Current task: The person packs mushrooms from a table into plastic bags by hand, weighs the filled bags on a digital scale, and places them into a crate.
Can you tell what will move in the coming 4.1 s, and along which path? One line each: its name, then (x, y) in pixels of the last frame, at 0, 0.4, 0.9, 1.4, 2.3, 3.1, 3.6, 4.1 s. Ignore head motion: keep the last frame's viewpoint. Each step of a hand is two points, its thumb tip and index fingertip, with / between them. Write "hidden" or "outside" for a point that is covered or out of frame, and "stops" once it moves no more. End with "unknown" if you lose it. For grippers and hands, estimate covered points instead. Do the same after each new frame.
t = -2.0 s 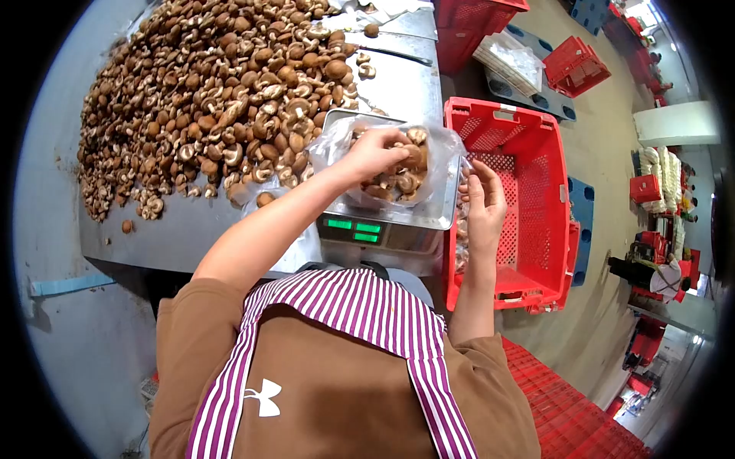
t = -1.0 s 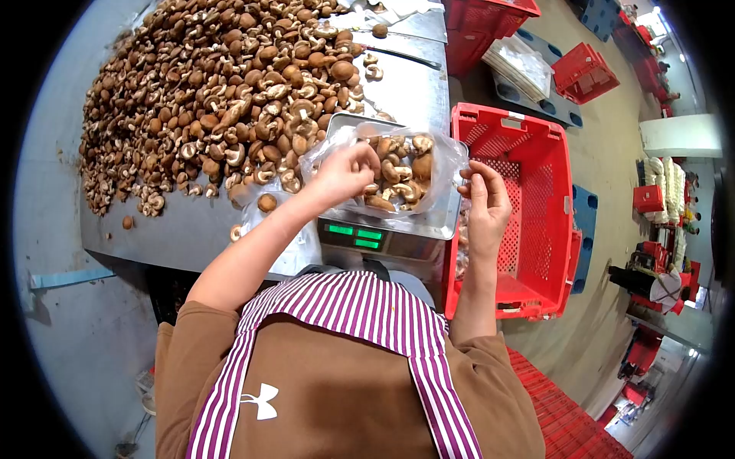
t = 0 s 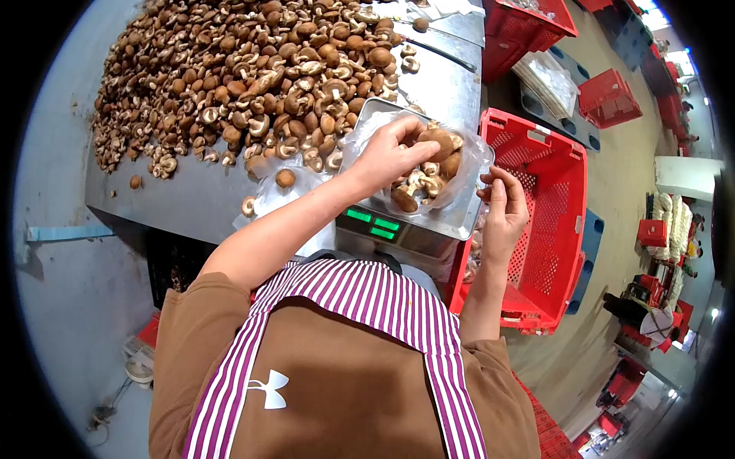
clear plastic bag: (420, 168) (418, 168) (417, 166) (412, 166) (446, 157) (434, 158) (431, 165) (422, 164)
left hand: (436, 147)/(427, 145) (438, 147)/(431, 147) (424, 135)/(421, 137) (261, 41)/(251, 36) (406, 118)/(414, 124) (384, 135)/(398, 107) (396, 154)/(407, 120) (409, 172)/(413, 136)
right hand: (498, 182)/(493, 169) (498, 190)/(492, 178) (493, 189)/(487, 177) (490, 184)/(486, 172) (548, 164)/(531, 168) (496, 173)/(489, 162) (430, 146)/(426, 138) (433, 162)/(430, 163)

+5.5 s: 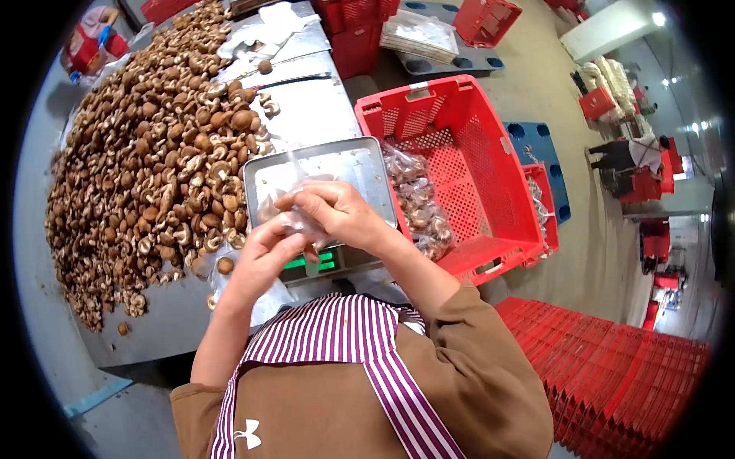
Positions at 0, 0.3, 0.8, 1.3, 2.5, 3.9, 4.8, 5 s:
clear plastic bag: (299, 212) (305, 215) (307, 195) (314, 210) (411, 139) hidden hidden hidden
clear plastic bag: hidden hidden hidden hidden hidden (229, 297) (194, 264) (199, 260)
left hand: (301, 238)/(313, 231) (277, 199)/(277, 191) (250, 162)/(255, 169) (274, 202)/(282, 205) (254, 258)/(256, 253) (229, 300)/(228, 297) (156, 285)/(179, 280) (154, 279)/(174, 275)
right hand: (300, 205)/(286, 205) (313, 203)/(317, 197) (309, 241)/(310, 234) (301, 191)/(299, 189) (432, 116)/(433, 111) (229, 285)/(227, 278) (225, 270)/(222, 264) (231, 273)/(229, 269)

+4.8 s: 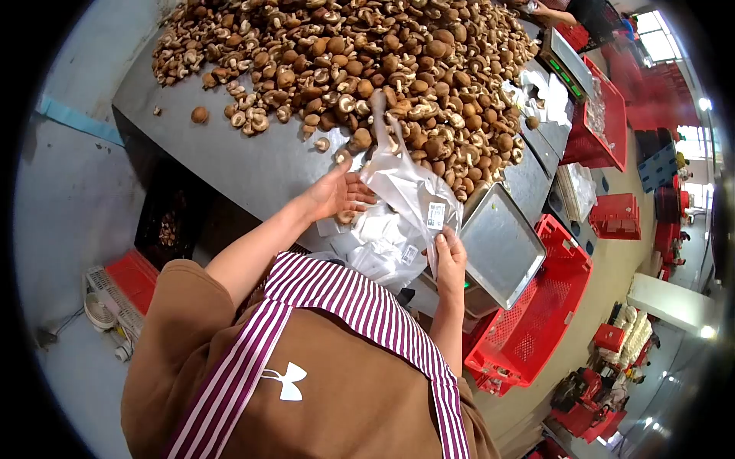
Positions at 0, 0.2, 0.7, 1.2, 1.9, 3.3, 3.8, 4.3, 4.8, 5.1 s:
clear plastic bag: (408, 193) (412, 194) (400, 210) (401, 215) (382, 206) (340, 207) (331, 197) (322, 199) (349, 177) (337, 157)
left hand: (350, 158)/(372, 182) (365, 156)/(383, 177) (391, 160)/(391, 176) (379, 188)/(371, 189) (370, 214)/(355, 206) (295, 195)/(292, 187) (280, 171)/(288, 177) (253, 180)/(268, 179) (332, 102)/(334, 115) (301, 84)/(315, 97)
right hand: (440, 235)/(436, 226) (435, 239)/(432, 233) (436, 250)/(430, 227) (448, 235)/(461, 218) (417, 212)/(411, 214) (401, 207)/(391, 210) (372, 204)/(365, 202) (382, 199)/(367, 190) (410, 187)/(402, 174) (404, 138)/(390, 138)

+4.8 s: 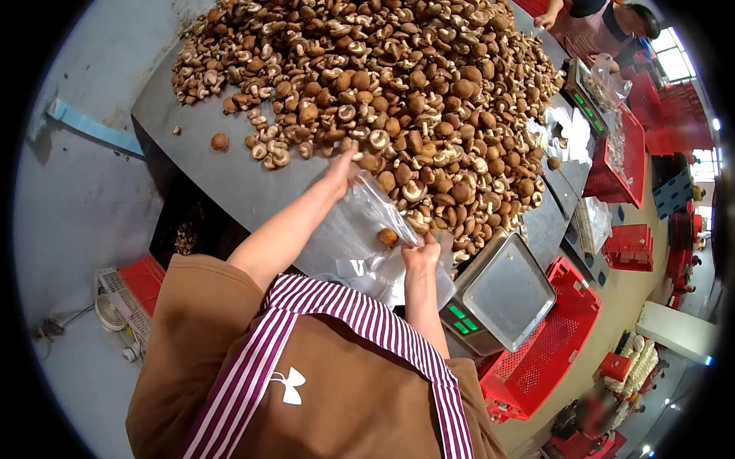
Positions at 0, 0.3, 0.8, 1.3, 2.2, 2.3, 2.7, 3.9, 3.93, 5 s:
clear plastic bag: (370, 220) (358, 201) (387, 185) (395, 190) (389, 218) (392, 221) (379, 224) (537, 321) (537, 324) (529, 310)
left hand: (355, 143)/(357, 154) (324, 121)/(339, 134) (369, 130)/(366, 137) (405, 150)/(395, 152) (345, 187)/(362, 181) (342, 188)/(359, 181) (335, 195)/(346, 192) (528, 294)/(531, 295) (530, 296)/(533, 296) (525, 304)/(535, 287)
right hand: (429, 232)/(422, 219) (427, 185)/(412, 183) (432, 166)/(425, 168) (433, 161)/(433, 159) (452, 227)/(448, 213) (458, 230)/(455, 216) (440, 231)/(434, 228) (561, 348)/(560, 343) (559, 348)/(558, 343) (543, 306)/(552, 305)

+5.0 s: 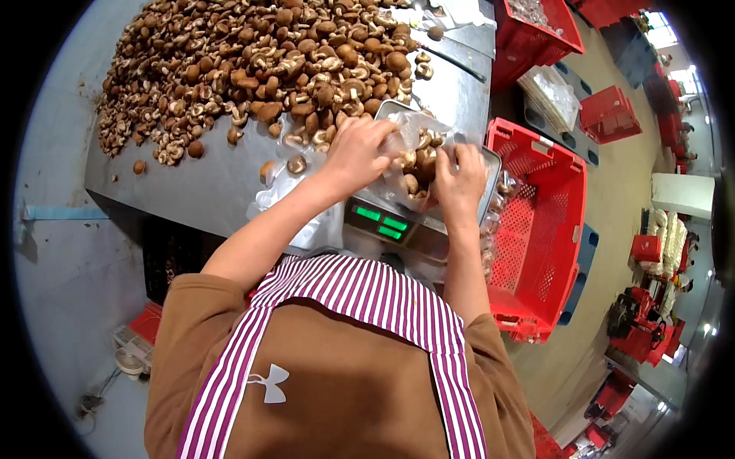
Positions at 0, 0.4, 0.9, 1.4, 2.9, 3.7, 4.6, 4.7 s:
clear plastic bag: (416, 163) (426, 171) (431, 167) (425, 168) (428, 168) (451, 169) (404, 172) (414, 180)
left hand: (396, 153)/(396, 127) (377, 126)/(368, 97) (410, 169)/(421, 142) (402, 157)/(413, 140) (389, 148)/(396, 138) (440, 143)/(451, 147) (387, 119)/(389, 125) (409, 134)/(414, 139)
right hand: (441, 154)/(457, 148) (485, 189)/(480, 185) (484, 192)/(477, 181) (478, 189)/(473, 178) (498, 191)/(495, 183) (485, 181)/(478, 172) (446, 196)/(440, 199) (466, 175)/(450, 176)

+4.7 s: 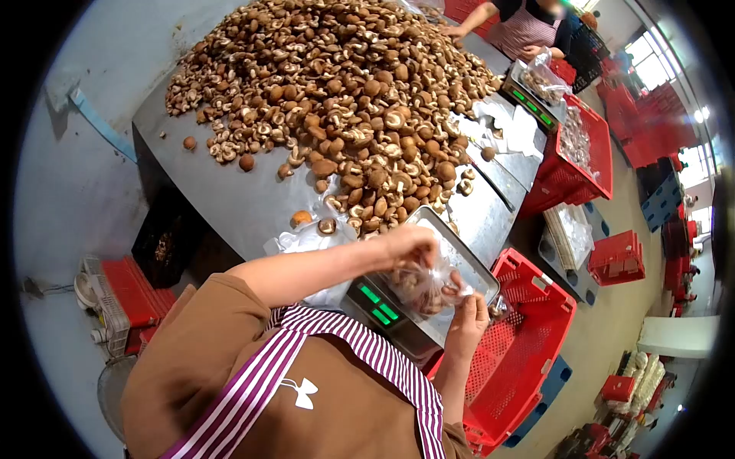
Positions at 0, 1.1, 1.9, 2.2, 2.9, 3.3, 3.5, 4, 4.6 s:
clear plastic bag: (423, 285) (491, 219) (473, 213) stops
clear plastic bag: hidden hidden (312, 253) (309, 249) (311, 243) (291, 239) (292, 209) (298, 231) (297, 231)
left hand: (434, 247)/(436, 252) (377, 257)/(384, 250) (304, 251)/(301, 250) (298, 248)/(298, 244) (291, 232)/(298, 227) (303, 266)/(309, 266) (301, 243)/(306, 247) (277, 208)/(287, 199) (283, 206)/(292, 213)
right hand: (466, 295)/(453, 292) (514, 231)/(513, 228) (327, 254)/(329, 246) (305, 253)/(310, 253) (311, 259)/(314, 261) (317, 246)/(313, 251) (320, 230)/(316, 233) (311, 248)/(313, 247) (309, 249)/(312, 249)

